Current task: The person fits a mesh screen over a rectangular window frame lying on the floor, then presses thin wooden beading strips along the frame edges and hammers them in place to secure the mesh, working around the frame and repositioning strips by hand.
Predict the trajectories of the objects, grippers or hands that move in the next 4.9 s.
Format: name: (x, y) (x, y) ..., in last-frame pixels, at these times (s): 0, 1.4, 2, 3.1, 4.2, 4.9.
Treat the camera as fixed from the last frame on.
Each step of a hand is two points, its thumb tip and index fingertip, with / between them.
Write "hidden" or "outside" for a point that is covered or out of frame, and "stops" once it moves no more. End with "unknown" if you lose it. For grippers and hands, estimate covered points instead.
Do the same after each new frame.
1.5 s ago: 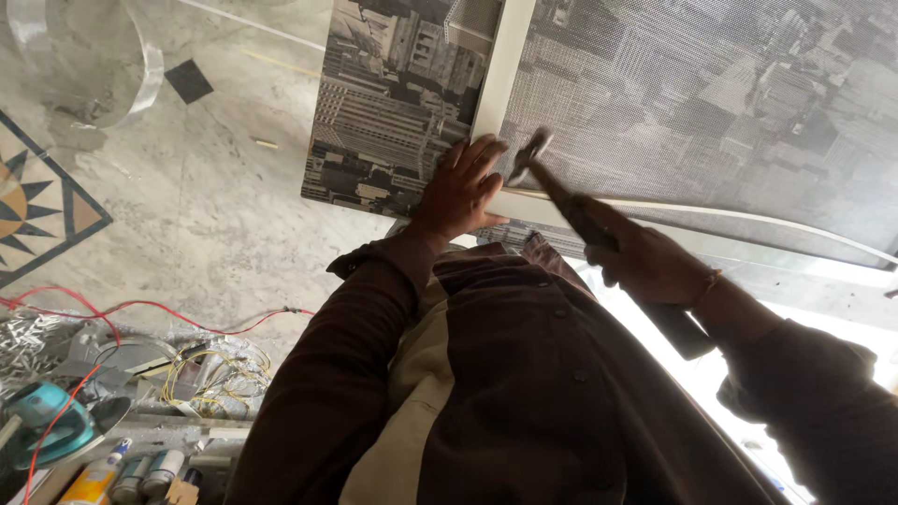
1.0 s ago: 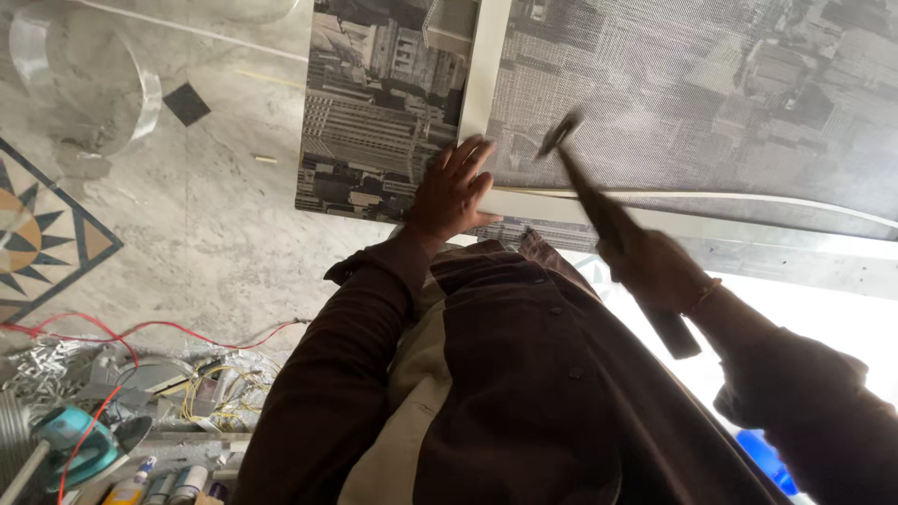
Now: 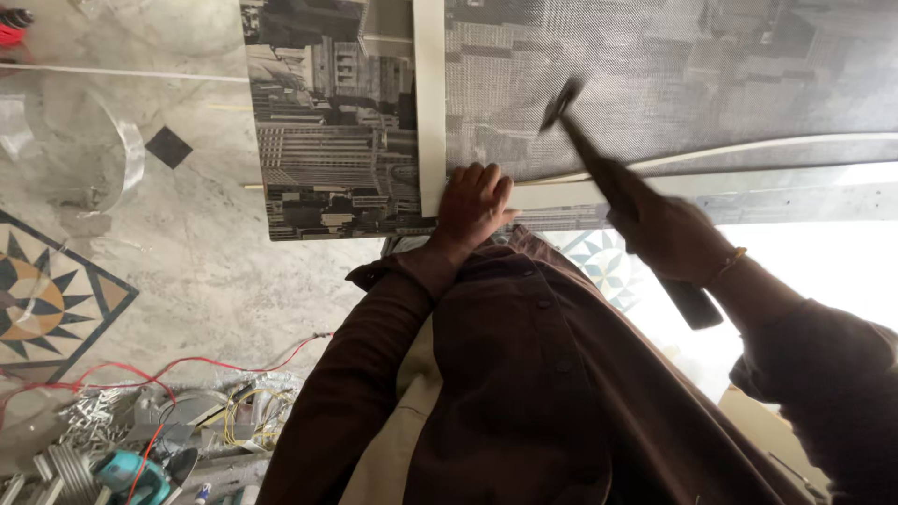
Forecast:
hammer with wooden handle: (631, 203) (689, 209) (752, 209) (805, 192) (862, 217) (858, 238)
long cream beading strip: (730, 149) (716, 164) (696, 179) (716, 181) (738, 186) (729, 193)
left hand: (514, 213)/(502, 184) (579, 213)/(577, 191) (579, 217)/(576, 195) (661, 211)/(667, 189) (659, 221)/(665, 197) (659, 221)/(662, 201)
right hand: (613, 223)/(613, 166) (678, 234)/(677, 182) (736, 223)/(739, 175) (789, 223)/(799, 172) (839, 232)/(849, 185) (836, 246)/(837, 202)

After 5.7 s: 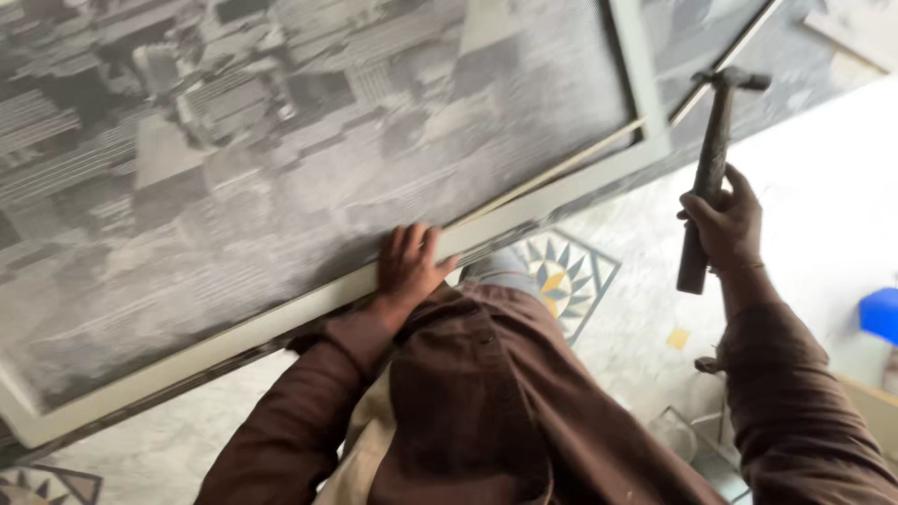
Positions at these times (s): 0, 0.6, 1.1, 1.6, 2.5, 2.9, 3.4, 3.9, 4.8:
hammer with wooden handle: (711, 171) (728, 63) (728, 63) (728, 63) (728, 63) (728, 63) (728, 63) (728, 63) (727, 75)
long cream beading strip: (449, 224) (447, 230) (445, 230) (448, 228) (478, 204) (478, 205) (479, 206) (480, 208) (451, 223)
left hand: (459, 259)/(437, 234) (458, 227)/(427, 235) (462, 222)/(428, 230) (467, 219)/(432, 232) (495, 200)/(471, 206) (495, 200)/(471, 206) (495, 200)/(470, 206) (496, 201)/(471, 207) (471, 250)/(437, 227)
right hand: (686, 196)/(714, 162) (633, 138)/(641, 114) (612, 146)/(626, 136) (603, 138)/(620, 127) (598, 145)/(616, 134) (601, 155)/(618, 142) (647, 133)/(627, 119) (656, 168)/(632, 139) (694, 124)/(714, 111)

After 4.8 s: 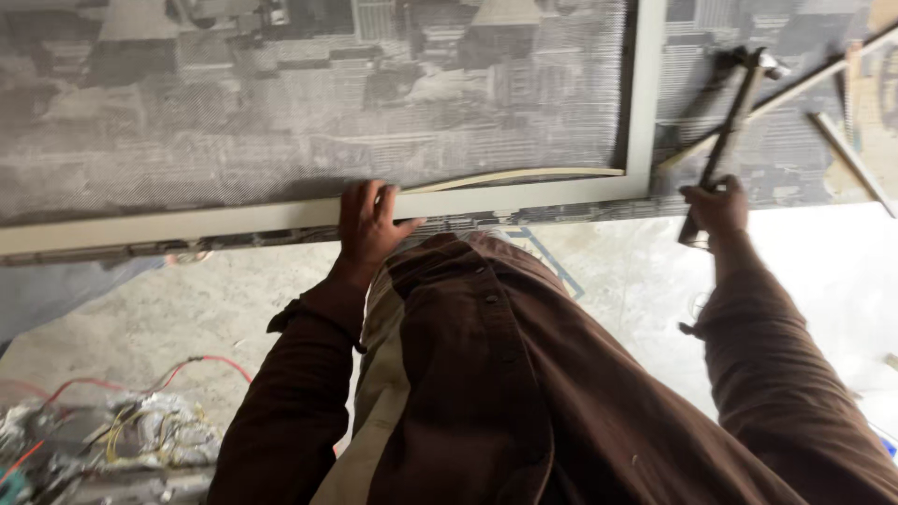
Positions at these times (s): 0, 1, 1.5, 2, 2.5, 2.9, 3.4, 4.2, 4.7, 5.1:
hammer with wooden handle: (725, 140) (427, 243) (481, 196) (512, 221) (516, 238) (582, 244) (612, 242) (683, 240) (694, 217) (697, 232)
long cream beading strip: (414, 189) (461, 188) (449, 197) (467, 197) (531, 191) (575, 187) (600, 191) (587, 196) hidden hidden
left hand: (425, 223)/(398, 188) (413, 229)/(396, 196) (415, 232)/(399, 204) (440, 229)/(428, 200) (474, 231)/(463, 205) (471, 233)/(460, 206) (537, 223)/(533, 202) (540, 234)/(531, 210) stops
right hand: (679, 177)/(703, 172) (432, 245)/(427, 189) (474, 217)/(481, 163) (498, 234)/(506, 181) (516, 236)/(513, 183) (560, 243)/(567, 195) (595, 246)/(596, 197) (657, 239)/(662, 194) (671, 238)/(679, 186) (675, 249)/(701, 211)

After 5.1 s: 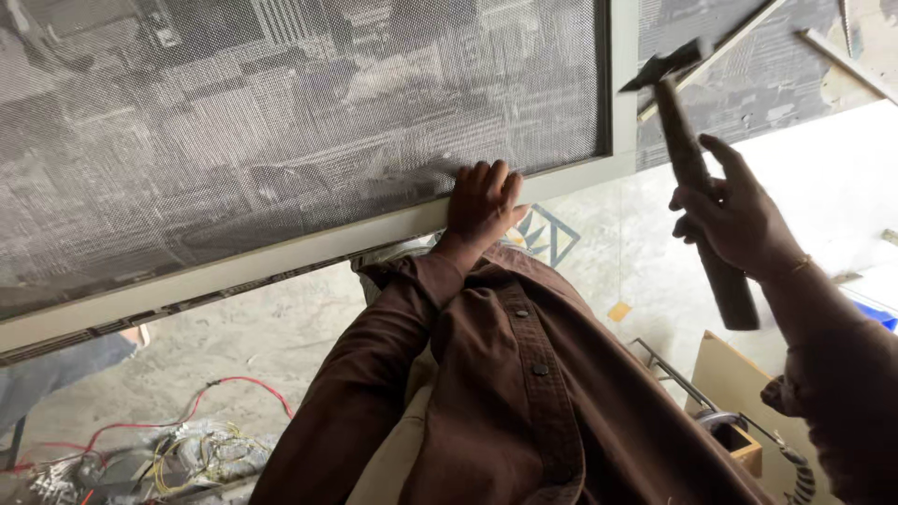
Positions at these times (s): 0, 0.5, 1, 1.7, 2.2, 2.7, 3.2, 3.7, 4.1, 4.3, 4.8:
hammer with wooden handle: (699, 185) (703, 206) (694, 157) (653, 205) (667, 199) (647, 144) (513, 135) (385, 199) (356, 236) (358, 240) (418, 249)
left hand: (524, 209)/(511, 184) (441, 221)/(422, 196) (391, 226)/(356, 200) (541, 198)/(541, 168) (567, 192)/(560, 165) (539, 182)/(540, 151) (318, 226)/(258, 211) outside outside outside (146, 256)/(131, 248)
right hand: (676, 207)/(699, 156) (689, 202)/(684, 212) (667, 176)/(687, 165) (636, 210)/(653, 208) (638, 197)/(653, 190) (631, 164)/(642, 163) (493, 152)/(505, 148) (373, 219)/(387, 210) (349, 251)/(363, 240) (359, 261)/(373, 250) (411, 267)/(427, 268)

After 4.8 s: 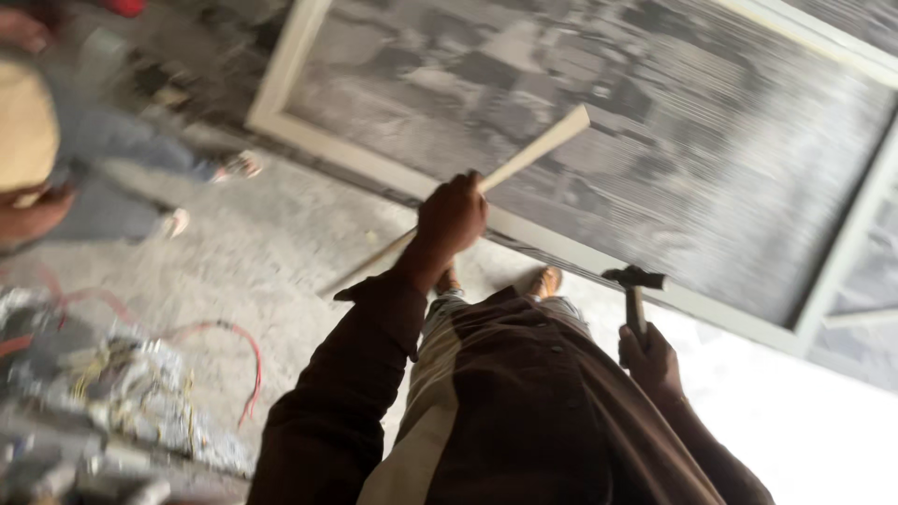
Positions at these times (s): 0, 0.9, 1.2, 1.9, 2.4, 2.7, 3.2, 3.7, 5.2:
hammer with wooden handle: (637, 320) (757, 333) (711, 303) (718, 275) (591, 241) (588, 241) (540, 210) (480, 185) (364, 107)
short cream beading strip: (463, 196) (806, 201) stops
left hand: (478, 193)/(470, 183) (614, 302)/(612, 265) (623, 301)/(616, 265) (617, 299)/(609, 263) (541, 271)/(524, 226) (539, 270)/(526, 226) (480, 235)/(459, 191) (444, 227)/(426, 180) (382, 192)/(364, 149)
right hand: (625, 329)/(625, 340) (719, 348)/(724, 327) (684, 316)/(688, 299) (692, 289)/(700, 279) (586, 265)/(594, 252) (595, 262)/(600, 253) (544, 237)/(552, 226) (496, 208)/(505, 201) (384, 131)/(400, 122)

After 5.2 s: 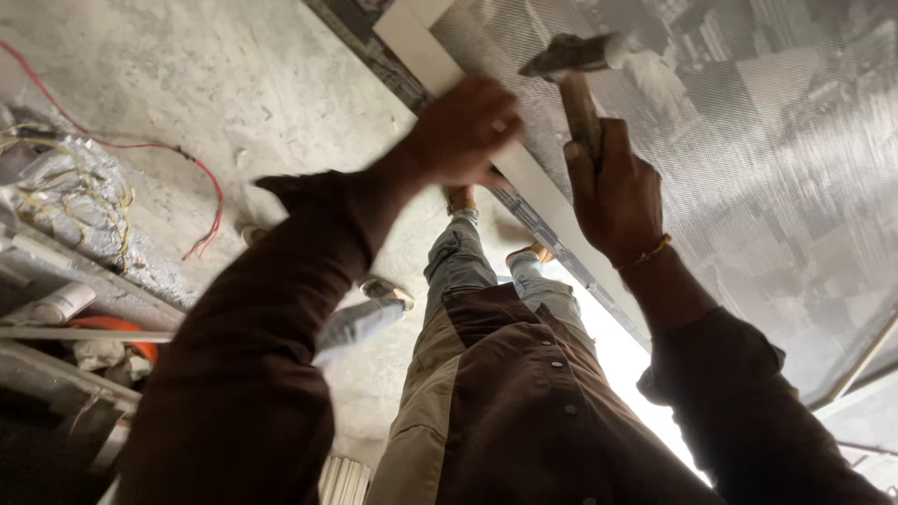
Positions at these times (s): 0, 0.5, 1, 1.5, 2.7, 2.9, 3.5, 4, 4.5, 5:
hammer with wooden handle: (588, 133) (542, 57) (502, 75) (684, 376) outside stops
short cream beading strip: (866, 358) (866, 358) (866, 358) (866, 358) outside outside (890, 392) (889, 392) (883, 390) (873, 392)
left hand: (502, 187)/(511, 126) (524, 204)/(537, 136) (523, 205)/(541, 132) (503, 192)/(507, 134) (700, 377)/(723, 350) (764, 367)/(771, 339) (806, 365)/(800, 339) (806, 364)/(801, 341) (802, 362)/(796, 338) (810, 357)/(795, 345)
right hand: (572, 147)/(593, 139) (528, 75)/(552, 61) (514, 87)/(541, 76) (656, 341)/(667, 322) (795, 359)/(804, 355) (782, 381)/(775, 379) (764, 410)/(760, 407) (765, 409)/(762, 408) (761, 407)/(756, 405) (752, 406)/(752, 406)

